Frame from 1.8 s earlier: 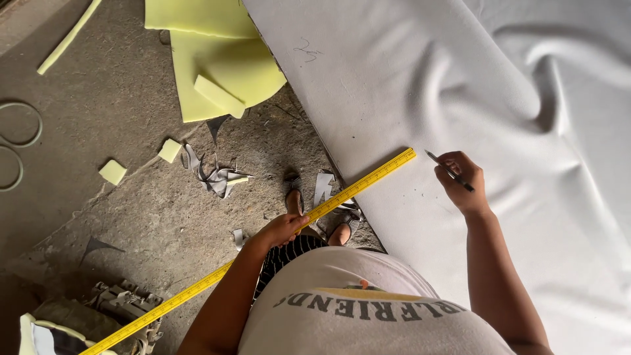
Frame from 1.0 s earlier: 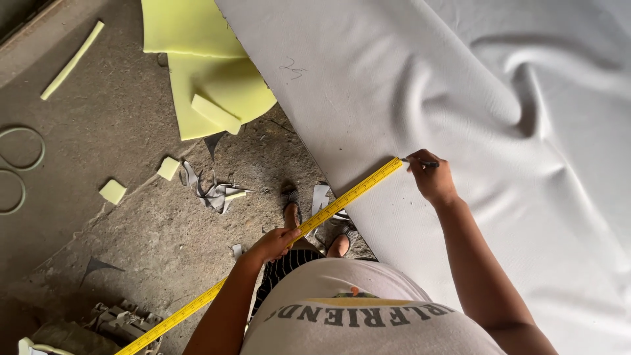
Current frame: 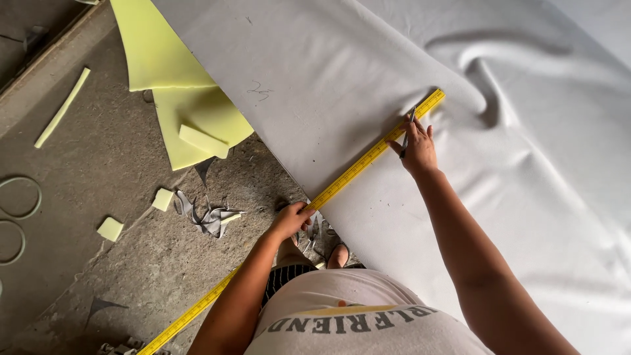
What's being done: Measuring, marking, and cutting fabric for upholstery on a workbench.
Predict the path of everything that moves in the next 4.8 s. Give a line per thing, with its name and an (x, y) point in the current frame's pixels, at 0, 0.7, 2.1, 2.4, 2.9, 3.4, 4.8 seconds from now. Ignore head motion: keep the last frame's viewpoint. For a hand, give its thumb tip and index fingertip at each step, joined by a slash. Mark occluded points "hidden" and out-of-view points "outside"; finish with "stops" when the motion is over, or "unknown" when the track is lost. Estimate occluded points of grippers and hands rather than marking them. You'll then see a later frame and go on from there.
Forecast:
long yellow ruler: (306, 212) (313, 206) (316, 205) (316, 203) (316, 204) (266, 169) (209, 79)
black and silver pen: (407, 133) (417, 126) (439, 117) (437, 120) (473, 79) (483, 87) (277, 13)
left hand: (315, 210)/(312, 212) (325, 203)/(320, 208) (323, 203)/(315, 206) (323, 200)/(314, 204) (324, 202)/(315, 205) (272, 169)/(268, 171) (213, 75)/(209, 82)
right hand: (386, 142)/(401, 130) (394, 136)/(410, 124) (423, 107)/(420, 119) (425, 109)/(421, 122) (464, 68)/(458, 80) (476, 69)/(469, 79) (270, 1)/(269, 3)

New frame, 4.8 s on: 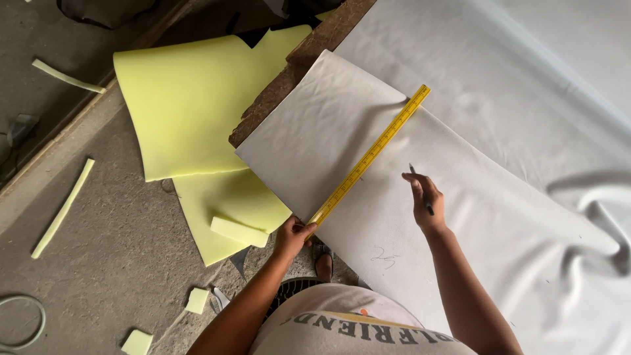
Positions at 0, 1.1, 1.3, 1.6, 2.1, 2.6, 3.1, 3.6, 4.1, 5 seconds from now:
long yellow ruler: (311, 227) (300, 259) (300, 259) (300, 258) (300, 259) (301, 247) (285, 256) (347, 268) (463, 321) (484, 228)
black and silver pen: (422, 189) (419, 198) (420, 176) (404, 155) (401, 153) (432, 101) (495, 214) outside outside (576, 302)
left hand: (318, 225)/(308, 228) (307, 258)/(298, 262) (306, 258)/(298, 261) (305, 258)/(297, 261) (304, 257)/(298, 263) (302, 247)/(295, 258) (288, 260)/(286, 266) (347, 270)/(339, 273) unknown
right hand: (414, 178)/(405, 173) (410, 189)/(410, 179) (405, 174)/(402, 170) (390, 156)/(387, 160) (388, 153)/(386, 156) (422, 102)/(417, 107) (360, 213)/(358, 221) outside outside (552, 297)/(558, 286)

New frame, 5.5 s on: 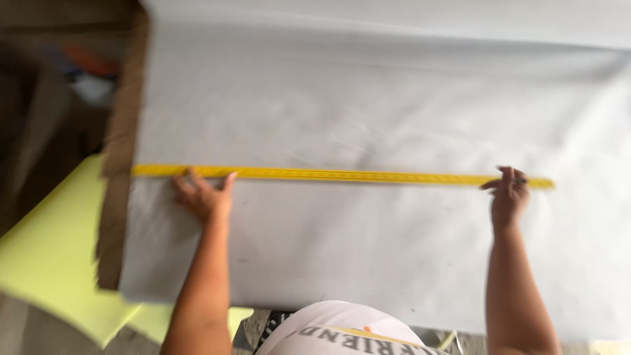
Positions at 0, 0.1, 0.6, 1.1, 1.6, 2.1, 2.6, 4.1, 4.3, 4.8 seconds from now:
long yellow ruler: (345, 177) (341, 175) (339, 174) (353, 170) (341, 161) (338, 157) (342, 153) (352, 214) (346, 213) (351, 215)
black and silver pen: (514, 181) (516, 189) (486, 192) (477, 193) (468, 184) (397, 136) (245, 135) (499, 223) (499, 222) (356, 188)
left hand: (233, 177)/(188, 169) (232, 180)/(190, 170) (234, 175)/(190, 167) (237, 167)/(194, 159) (237, 157)/(191, 149) (244, 157)/(199, 146) (243, 156)/(201, 141) (249, 212)/(209, 207) (250, 212)/(210, 208) (256, 215)/(213, 209)
right hand: (502, 169)/(498, 167) (518, 176)/(498, 173) (472, 176)/(467, 187) (472, 180)/(471, 176) (464, 176)/(464, 168) (395, 131)/(393, 126) (234, 133)/(238, 142) (482, 224)/(488, 218) (478, 221)/(487, 215) (353, 190)/(350, 183)

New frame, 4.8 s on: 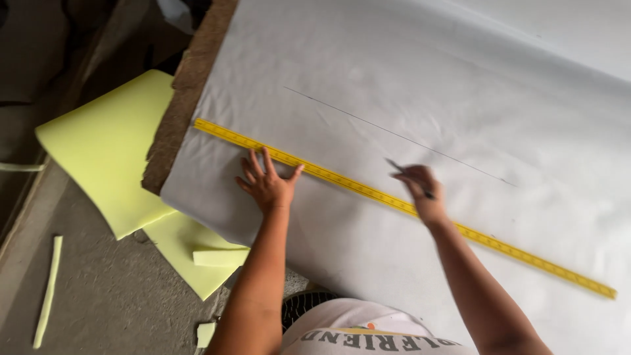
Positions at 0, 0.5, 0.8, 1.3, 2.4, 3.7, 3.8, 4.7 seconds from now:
long yellow ruler: (392, 202) (393, 200) (388, 201) (396, 257) (392, 258) (387, 258) (385, 253) (464, 307)
black and silver pen: (409, 177) (299, 152) (497, 240) (560, 329) (556, 331) (445, 283) (508, 313) outside
left hand: (300, 169)/(265, 148) (301, 171)/(266, 149) (299, 170)/(265, 149) (292, 210)/(253, 190) (292, 213)/(251, 200) (299, 216)/(257, 202) (296, 214)/(255, 201) (480, 281)/(492, 244)
right hand: (406, 178)/(405, 170) (291, 154)/(292, 154) (490, 234)/(479, 231) (529, 321)/(545, 315) (529, 323)/(542, 319) (434, 274)/(428, 273) (491, 299)/(483, 295) outside

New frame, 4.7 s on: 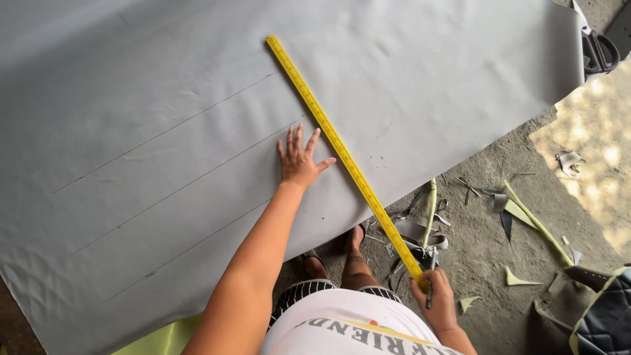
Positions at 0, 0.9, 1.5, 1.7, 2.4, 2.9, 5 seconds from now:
long yellow ruler: (361, 183) (353, 178) (342, 165) (339, 160) (341, 165) (366, 183) (454, 75)
black and silver pen: (432, 278) (427, 268) (406, 170) (365, 127) (377, 198) (439, 268) (438, 24)
large dark-handled scissors: (595, 44) (595, 44) (595, 44) (595, 44) (595, 44) (595, 44) (616, 77)
left hand: (334, 160)/(316, 129) (340, 162)/(319, 129) (341, 170)/(320, 130) (341, 171)/(320, 131) (342, 170)/(322, 131) (340, 167)/(318, 135) (351, 212)/(372, 196)
right hand: (412, 283)/(422, 283) (409, 269)/(412, 264) (399, 173)/(396, 168) (363, 126)/(358, 121) (370, 197)/(371, 200) (416, 267)/(426, 268) (589, 37)/(585, 47)

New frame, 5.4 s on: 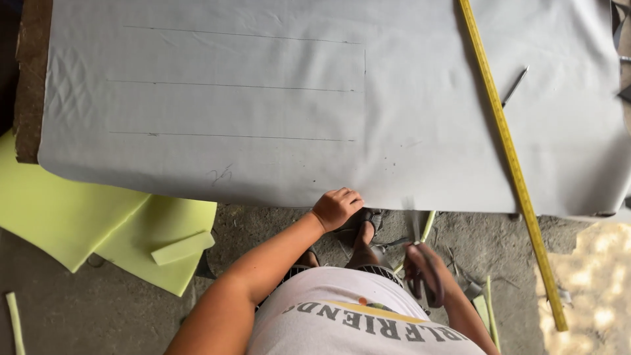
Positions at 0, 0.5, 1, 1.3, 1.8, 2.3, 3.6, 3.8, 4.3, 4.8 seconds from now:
large dark-handled scissors: (418, 254) (368, 239) (365, 211) (365, 176) (356, 117) (355, 59) (384, 117) (367, 117) (328, 118) (293, 124)
large light gray fabric sheet: (340, 84) (336, 84) (336, 76) (336, 75) (330, 60) (324, 52) (344, 67) (340, 65) (329, 60) (315, 55)
left hand: (359, 201)/(356, 206) (360, 200)/(357, 204) (359, 201)/(355, 205) (359, 202)/(354, 204) (354, 201)/(350, 203) (342, 204)/(343, 201) (368, 157)/(369, 163) (367, 157)/(368, 165) (355, 167)/(353, 172) (315, 211)/(312, 219)
right hand: (410, 248)/(403, 253) (364, 224)/(364, 239) (364, 200)/(362, 215) (364, 164)/(366, 183) (358, 105)/(362, 128) (357, 49)/(364, 76) (387, 144)/(398, 145) (374, 143)/(382, 144) (337, 142)/(347, 141) (304, 144)/(312, 143)

